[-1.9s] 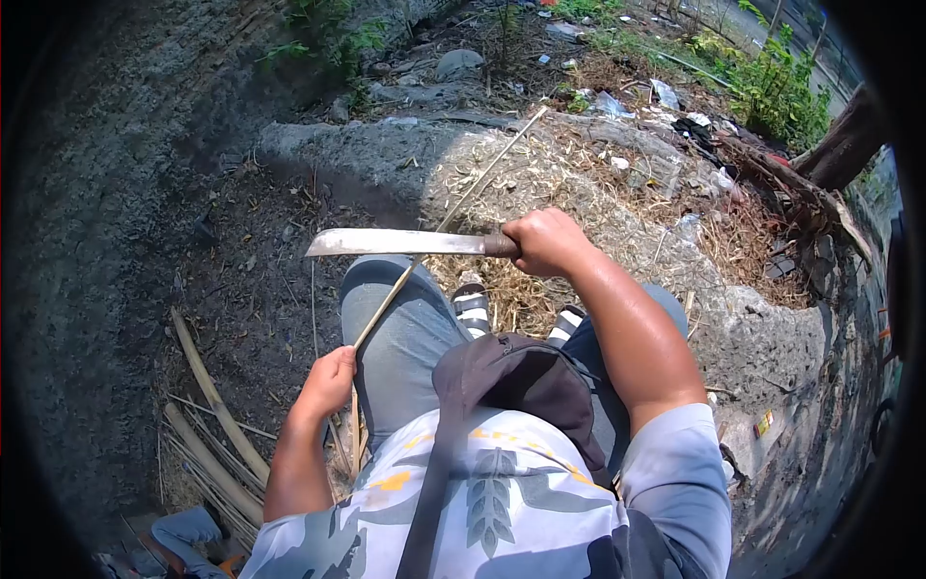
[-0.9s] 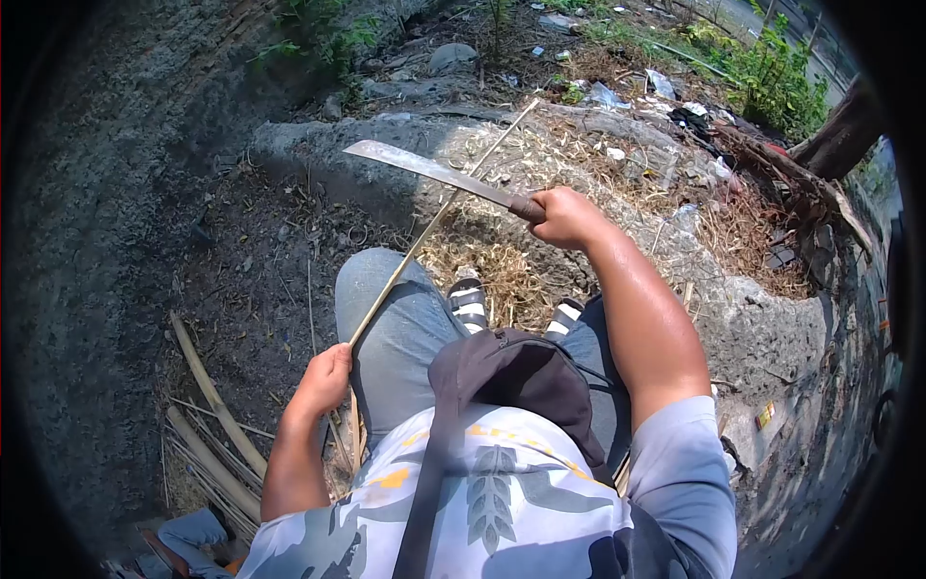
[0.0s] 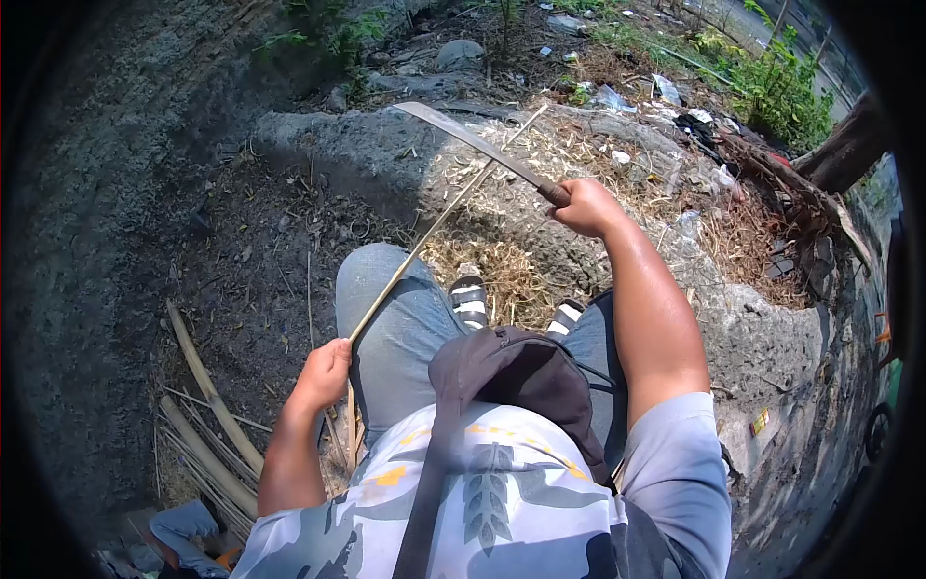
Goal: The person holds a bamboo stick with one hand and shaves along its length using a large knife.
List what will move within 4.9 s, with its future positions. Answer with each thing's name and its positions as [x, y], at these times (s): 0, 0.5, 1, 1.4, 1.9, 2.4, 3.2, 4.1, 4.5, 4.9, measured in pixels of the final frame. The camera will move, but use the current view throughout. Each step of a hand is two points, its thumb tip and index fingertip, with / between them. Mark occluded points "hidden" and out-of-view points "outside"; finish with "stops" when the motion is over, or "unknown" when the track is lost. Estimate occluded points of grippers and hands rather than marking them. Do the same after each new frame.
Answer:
long thin bamboo stick: [437, 226] [437, 214] [436, 215] [440, 220] [443, 222] [448, 222] [451, 224] [457, 222] [441, 204] [438, 201]
machete with brown handle: [492, 152] [442, 207] [443, 211] [512, 140] [501, 152] [464, 201] [461, 203] [476, 189] [610, 149] [569, 109]
right hand: [550, 216]/[557, 208] [530, 240]/[530, 229] [537, 241]/[529, 229] [573, 210]/[571, 201] [568, 217]/[566, 206] [557, 221]/[549, 211] [553, 224]/[546, 215] [569, 218]/[559, 209] [605, 205]/[615, 209] [581, 182]/[591, 178]

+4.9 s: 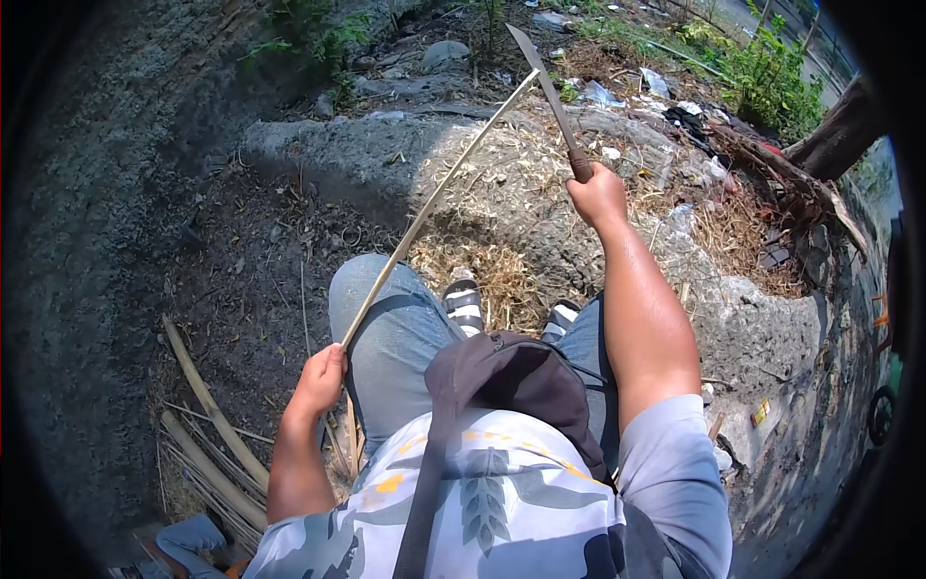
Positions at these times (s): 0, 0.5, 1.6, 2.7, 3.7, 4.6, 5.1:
long thin bamboo stick: [427, 208] [421, 192] [408, 214] [418, 214] [420, 208] [425, 203] [427, 214]
machete with brown handle: [557, 109] [583, 93] [436, 185] [473, 157] [428, 202] [485, 136] [506, 139]
right hand: [571, 183]/[582, 178] [572, 170]/[587, 175] [507, 244]/[515, 230] [536, 224]/[537, 216] [525, 231]/[518, 216] [540, 213]/[542, 201] [550, 208]/[555, 199]

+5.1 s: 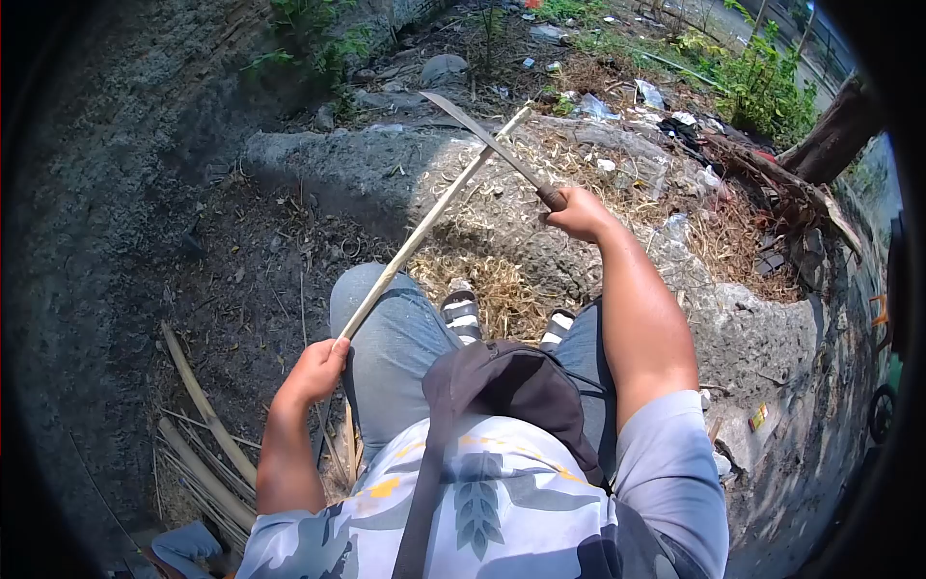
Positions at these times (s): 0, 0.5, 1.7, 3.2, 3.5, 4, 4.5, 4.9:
machete with brown handle: [503, 152] [434, 226] [505, 143] [520, 139] [458, 170] [524, 128] [526, 120] [428, 219]
right hand: [546, 219]/[551, 210] [524, 246]/[519, 233] [556, 209]/[558, 201] [556, 203]/[575, 197] [523, 226]/[533, 213] [562, 199]/[567, 191] [542, 202]/[546, 202] [525, 238]/[520, 225]

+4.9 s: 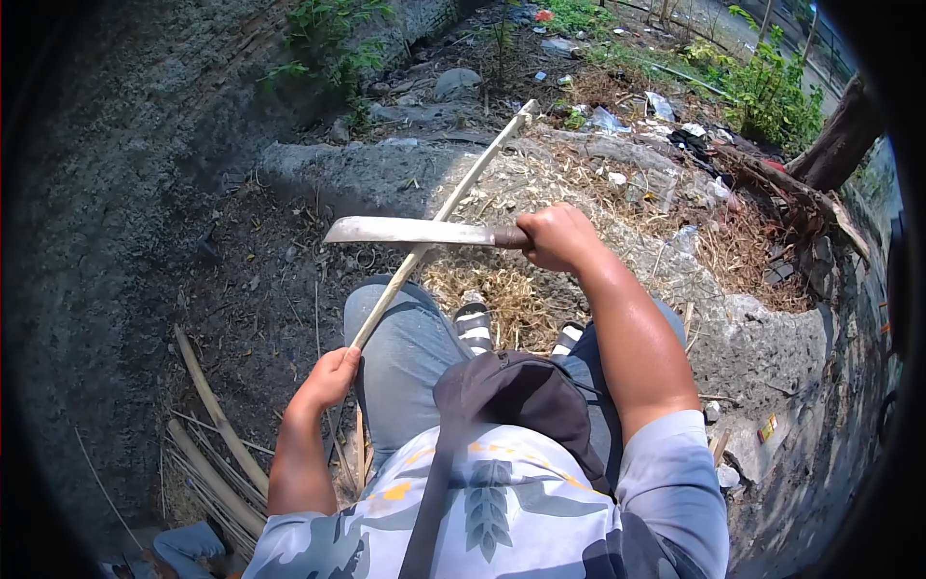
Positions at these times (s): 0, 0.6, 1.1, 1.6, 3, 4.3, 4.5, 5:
machete with brown handle: [441, 232] [521, 138] [523, 148] [538, 132] [542, 148] [458, 226] [492, 178] [548, 148]
right hand: [535, 250]/[530, 238] [555, 221]/[563, 219] [585, 215]/[583, 204] [566, 212]/[573, 209] [553, 219]/[562, 221] [550, 239]/[547, 233] [572, 223]/[570, 214] [565, 222]/[572, 222]

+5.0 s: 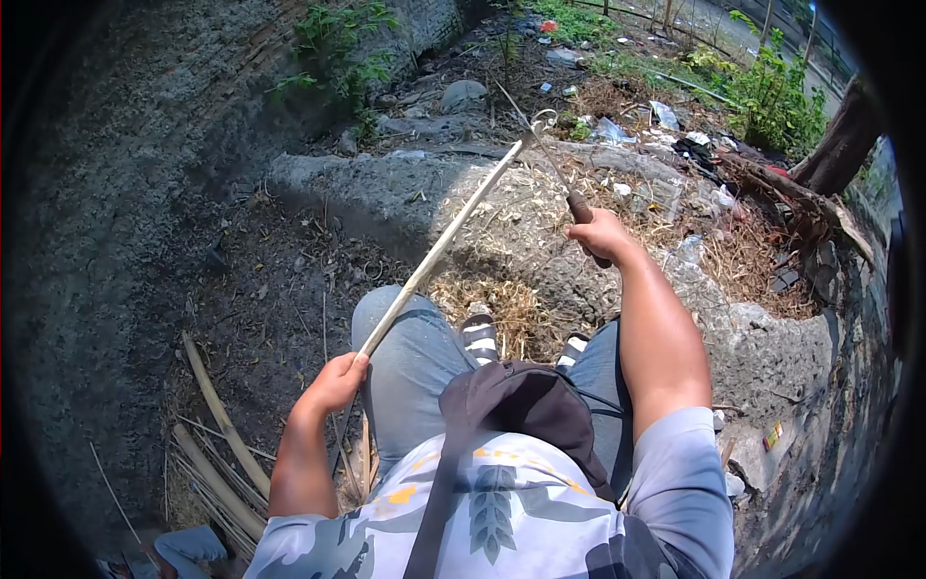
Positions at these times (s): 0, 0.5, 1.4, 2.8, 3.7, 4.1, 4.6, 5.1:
machete with brown handle: [551, 161] [499, 192] [452, 215] [432, 266] [497, 179] [437, 252] [466, 198] [488, 179]
right hand: [569, 234]/[575, 235] [574, 233]/[573, 223] [540, 249]/[540, 241] [526, 273]/[521, 266] [565, 241]/[559, 233] [532, 262]/[528, 252] [545, 253]/[542, 242] [556, 241]/[553, 231]

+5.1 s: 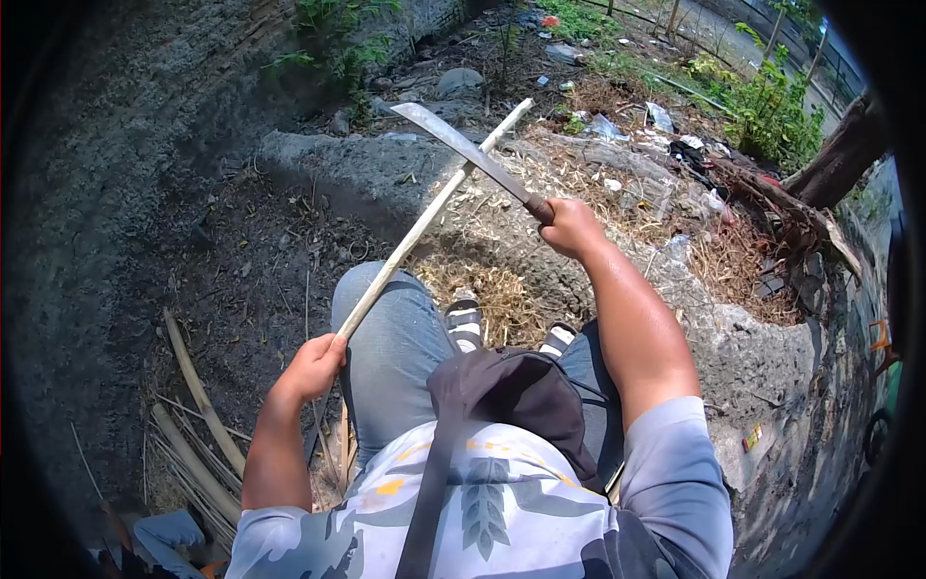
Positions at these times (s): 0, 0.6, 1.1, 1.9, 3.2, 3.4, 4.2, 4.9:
long thin bamboo stick: [425, 220] [426, 225] [425, 215] [425, 216] [415, 211] [415, 212] [407, 203] [401, 201]
machete with brown handle: [483, 162] [512, 154] [427, 229] [434, 223] [443, 200] [442, 201] [434, 211] [399, 230]
right hand: [547, 227]/[544, 218] [560, 222]/[561, 218] [522, 255]/[513, 245] [528, 244]/[522, 233] [527, 246]/[523, 236] [520, 253]/[517, 242] [512, 258]/[519, 243] [479, 276]/[490, 260]

